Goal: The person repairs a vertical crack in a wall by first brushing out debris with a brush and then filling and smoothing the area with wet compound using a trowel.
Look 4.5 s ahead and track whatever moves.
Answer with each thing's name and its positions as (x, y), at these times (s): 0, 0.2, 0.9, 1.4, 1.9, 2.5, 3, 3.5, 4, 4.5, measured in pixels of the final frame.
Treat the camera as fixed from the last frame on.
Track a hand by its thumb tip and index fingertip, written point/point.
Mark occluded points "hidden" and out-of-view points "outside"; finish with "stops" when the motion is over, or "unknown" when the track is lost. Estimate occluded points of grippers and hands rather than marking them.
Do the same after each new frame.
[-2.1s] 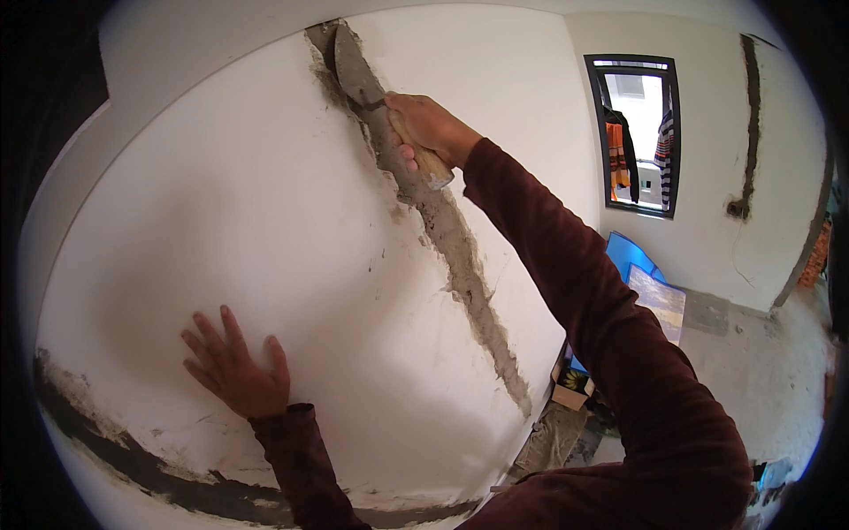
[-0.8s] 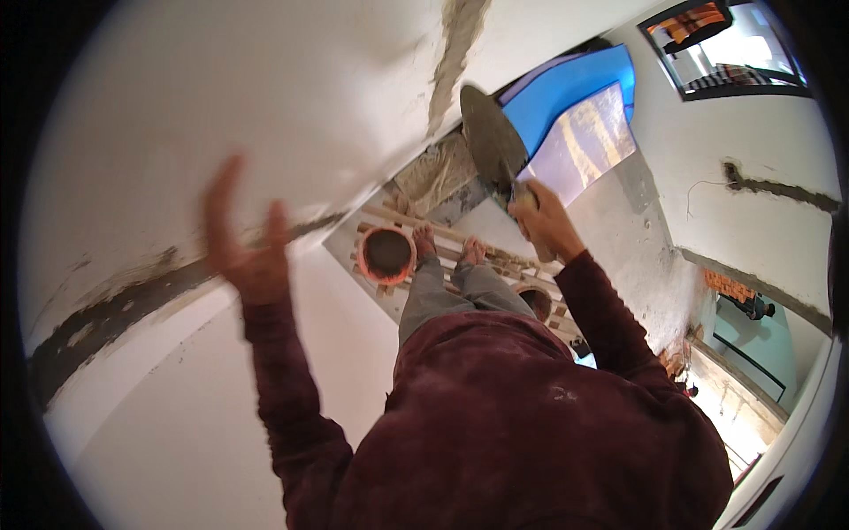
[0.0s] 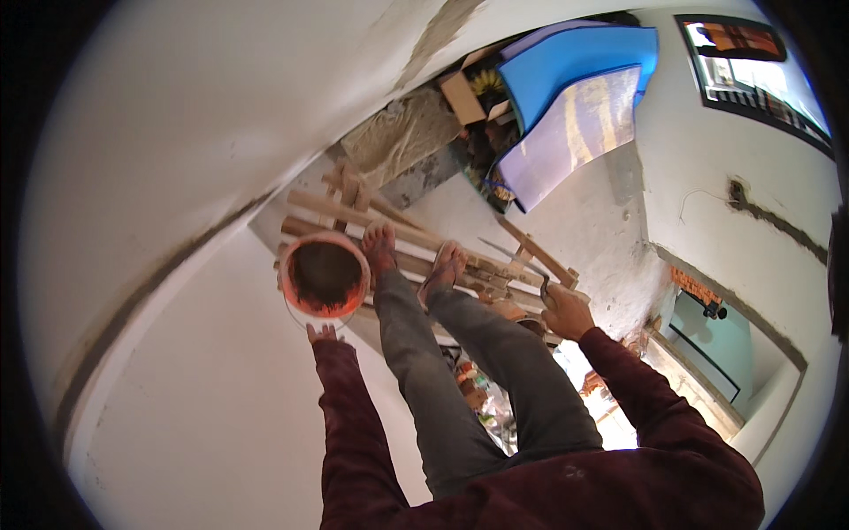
metal trowel with wooden handle: (528, 269) (480, 260) (335, 241) (322, 239) (337, 239) (341, 249) (350, 261) (353, 274) (384, 326) (802, 188)
orange mortar bucket: (325, 274) (325, 274) (317, 246) (319, 243) (327, 239) (327, 240) (319, 245) (334, 249) stops
left hand: (303, 322)/(317, 329) (295, 325)/(305, 318) (286, 278)/(291, 272) (280, 275)/(286, 270) (294, 279)/(300, 270) (299, 281)/(304, 271) (283, 299)/(297, 285) (276, 341)/(292, 325) (226, 407)/(235, 375) unknown
right hand: (547, 309)/(549, 293) (515, 294)/(511, 273) (363, 232)/(360, 224) (345, 226)/(347, 221) (373, 242)/(357, 229) (377, 251)/(368, 241) (384, 256)/(373, 242) (389, 258)/(380, 248) (449, 322)/(435, 302) (731, 388)/(752, 324)

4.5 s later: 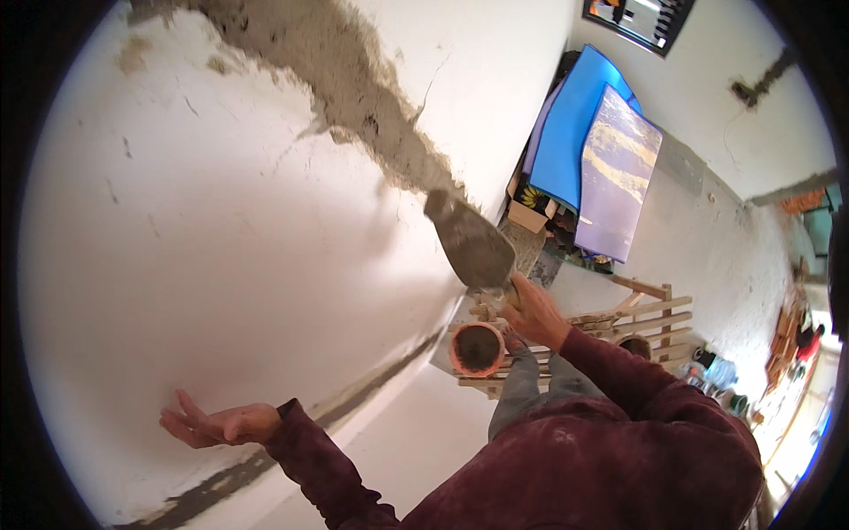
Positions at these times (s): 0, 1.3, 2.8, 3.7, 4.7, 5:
metal trowel with wooden handle: (483, 258) (335, 192) (387, 217) (389, 163) (380, 180) (205, 97)
left hand: (227, 442)/(172, 393) (215, 391)/(167, 363) (219, 378)/(169, 357) stops
right hand: (507, 304)/(513, 286) (361, 298)/(365, 241) (385, 274)/(398, 240) (371, 218)/(375, 192) (370, 239)/(387, 225) (219, 213)/(239, 163)

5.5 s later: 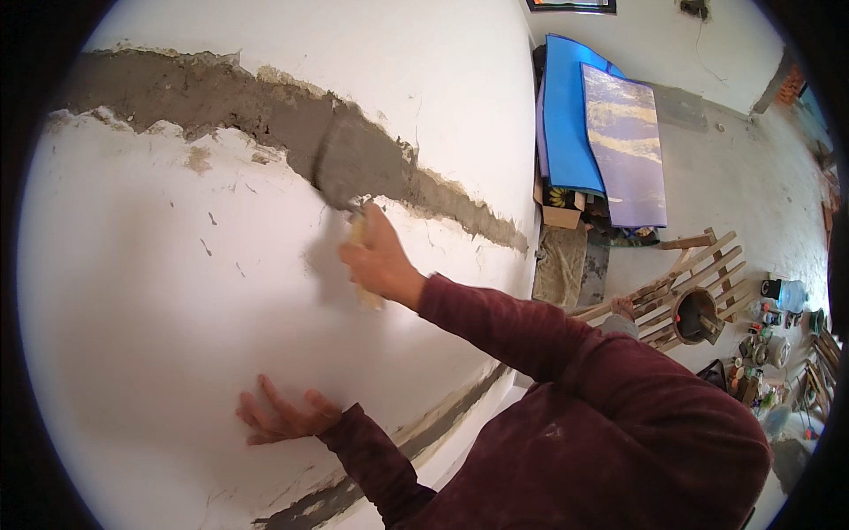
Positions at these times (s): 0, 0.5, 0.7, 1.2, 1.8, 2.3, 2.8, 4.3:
metal trowel with wooden handle: (349, 183) (343, 154) (265, 199) (434, 215) (494, 270) (562, 340) (554, 352) (556, 356)
left hand: (304, 394)/(258, 378) (301, 388)/(256, 375) (301, 394)/(257, 379) (299, 392)/(257, 375) (300, 402)/(254, 390) (629, 388)/(606, 378) (631, 373)/(615, 368) (634, 376)/(619, 369)
right hand: (347, 245)/(357, 230) (341, 215)/(353, 182) (324, 268)/(322, 235) (441, 262)/(449, 249) (517, 304)/(520, 284) (589, 336)/(587, 330) (564, 339)/(564, 339) (573, 335)/(562, 338)

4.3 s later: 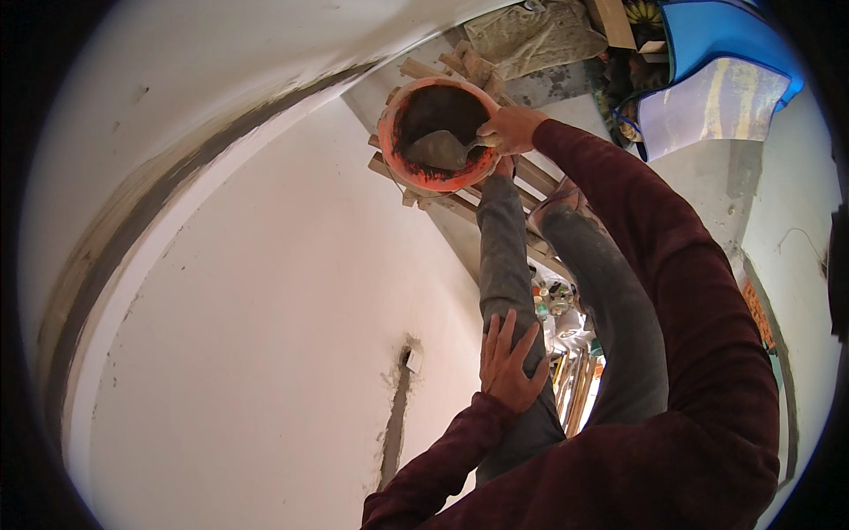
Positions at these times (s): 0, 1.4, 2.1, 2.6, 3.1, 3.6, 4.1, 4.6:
left hand: (543, 363)/(536, 327) (483, 373)/(455, 329) unknown

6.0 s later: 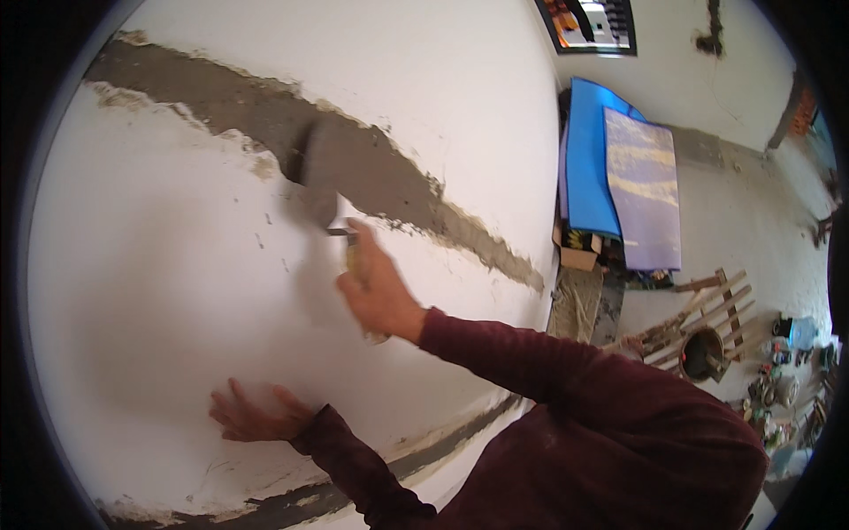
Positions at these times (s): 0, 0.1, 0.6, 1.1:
metal trowel with wooden handle: (329, 201) (369, 193) (350, 182) (384, 181)
right hand: (345, 273)/(353, 219) (357, 252)/(365, 209) (378, 247)/(376, 209) (402, 237)/(405, 200)

